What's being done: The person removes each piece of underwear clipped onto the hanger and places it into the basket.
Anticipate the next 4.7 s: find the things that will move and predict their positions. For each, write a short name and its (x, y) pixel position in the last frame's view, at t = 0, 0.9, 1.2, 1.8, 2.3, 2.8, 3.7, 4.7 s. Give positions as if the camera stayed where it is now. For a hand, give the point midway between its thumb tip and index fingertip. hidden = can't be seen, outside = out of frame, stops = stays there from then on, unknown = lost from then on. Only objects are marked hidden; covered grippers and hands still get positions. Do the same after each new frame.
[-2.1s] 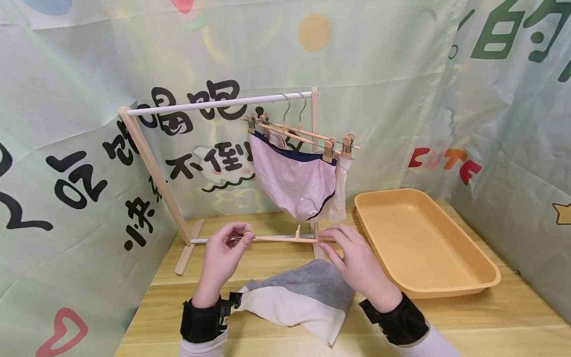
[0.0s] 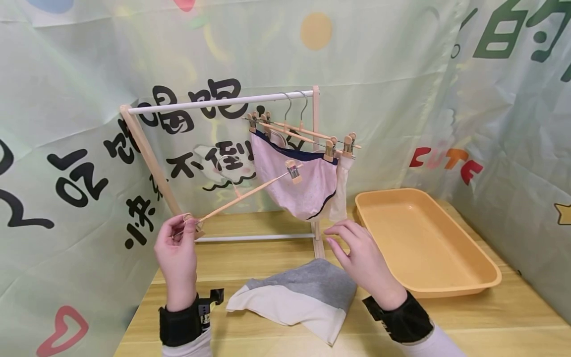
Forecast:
wooden clip hanger: (243, 197) (224, 190) (218, 189) (216, 189) (217, 189) (219, 192) (208, 186) (185, 155)
left hand: (194, 218) (180, 218) (176, 219) (175, 220) (178, 220) (183, 220) (174, 213) (148, 176)

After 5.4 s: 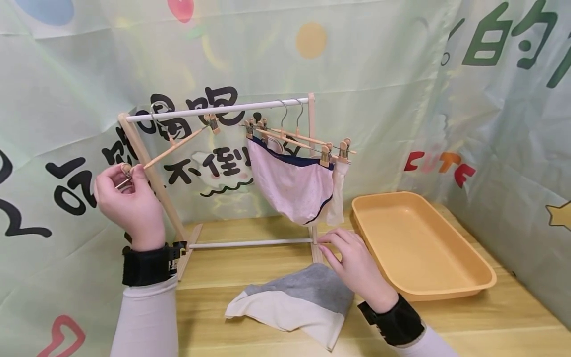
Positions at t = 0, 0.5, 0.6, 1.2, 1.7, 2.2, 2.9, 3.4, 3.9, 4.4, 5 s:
left hand: (135, 163) (134, 158) (135, 158) (133, 160) (131, 159) (132, 156) (138, 161) (136, 162) (131, 174) (142, 192) (184, 212)

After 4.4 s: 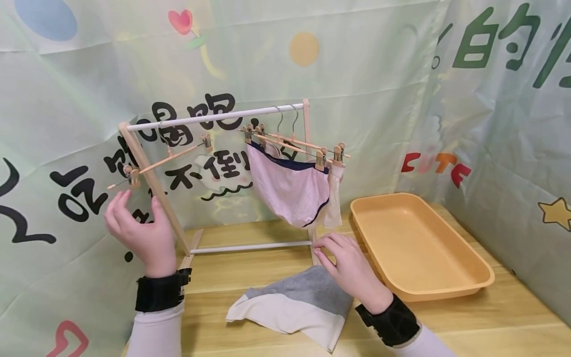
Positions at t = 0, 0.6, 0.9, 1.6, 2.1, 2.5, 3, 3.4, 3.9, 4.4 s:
grey and white underwear: (299, 303) (299, 303) (299, 303) (299, 303) (299, 303) (299, 303) (299, 303) (299, 303) (287, 302) (287, 301)
left hand: (144, 195) (185, 214) (208, 221) (240, 231) (258, 237) (269, 243) (273, 247) (275, 248) stops
right hand: (319, 252) (317, 253) (316, 254) (316, 254) (308, 265) (297, 281) (290, 305) (288, 311) (293, 306) (298, 307)

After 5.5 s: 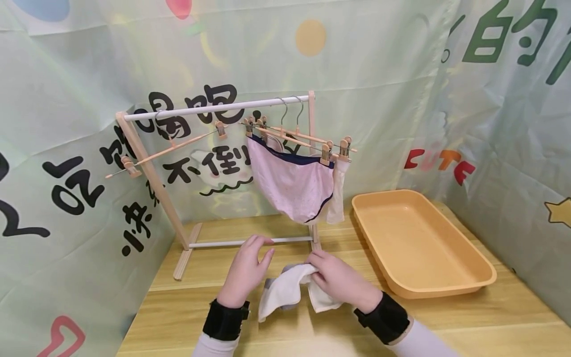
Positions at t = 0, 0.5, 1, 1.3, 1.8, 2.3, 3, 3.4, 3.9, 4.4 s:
grey and white underwear: (297, 284) (318, 262) (342, 245) (359, 234) (381, 225) (401, 221) (411, 232) (411, 235) (415, 243) (418, 254)
right hand: (312, 272) (338, 249) (366, 230) (385, 220) (410, 210) (431, 208) (434, 219) (433, 223) (432, 230) (431, 241)

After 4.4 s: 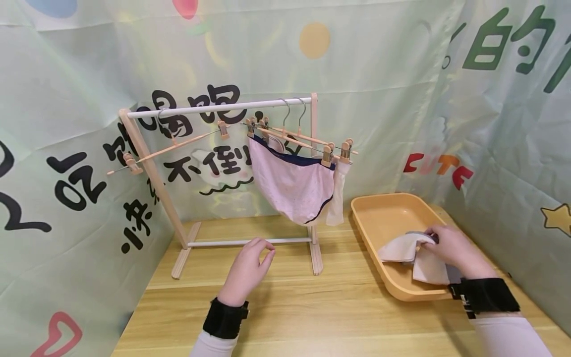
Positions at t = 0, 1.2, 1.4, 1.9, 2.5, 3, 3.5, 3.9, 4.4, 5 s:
grey and white underwear: (418, 255) (426, 270) stops
right hand: (429, 243) (428, 255) (425, 256) (418, 251) (406, 242) (393, 233) (381, 230) (370, 230) (359, 235) (345, 243)

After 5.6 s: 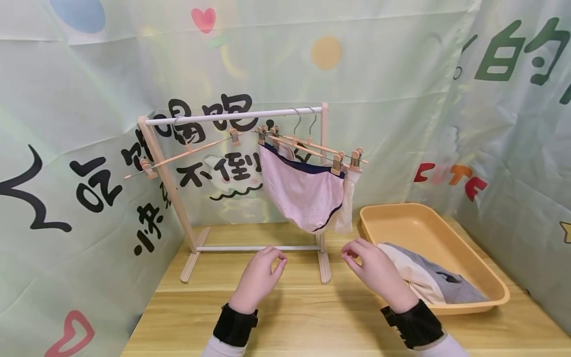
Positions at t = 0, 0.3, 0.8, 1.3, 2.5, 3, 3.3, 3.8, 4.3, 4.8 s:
left hand: (291, 262) (292, 263) (296, 266) (301, 267) (331, 212) (334, 188) (341, 174) (346, 165) stops
right hand: (348, 257) (345, 261) (343, 264) (342, 267) (341, 269) stops

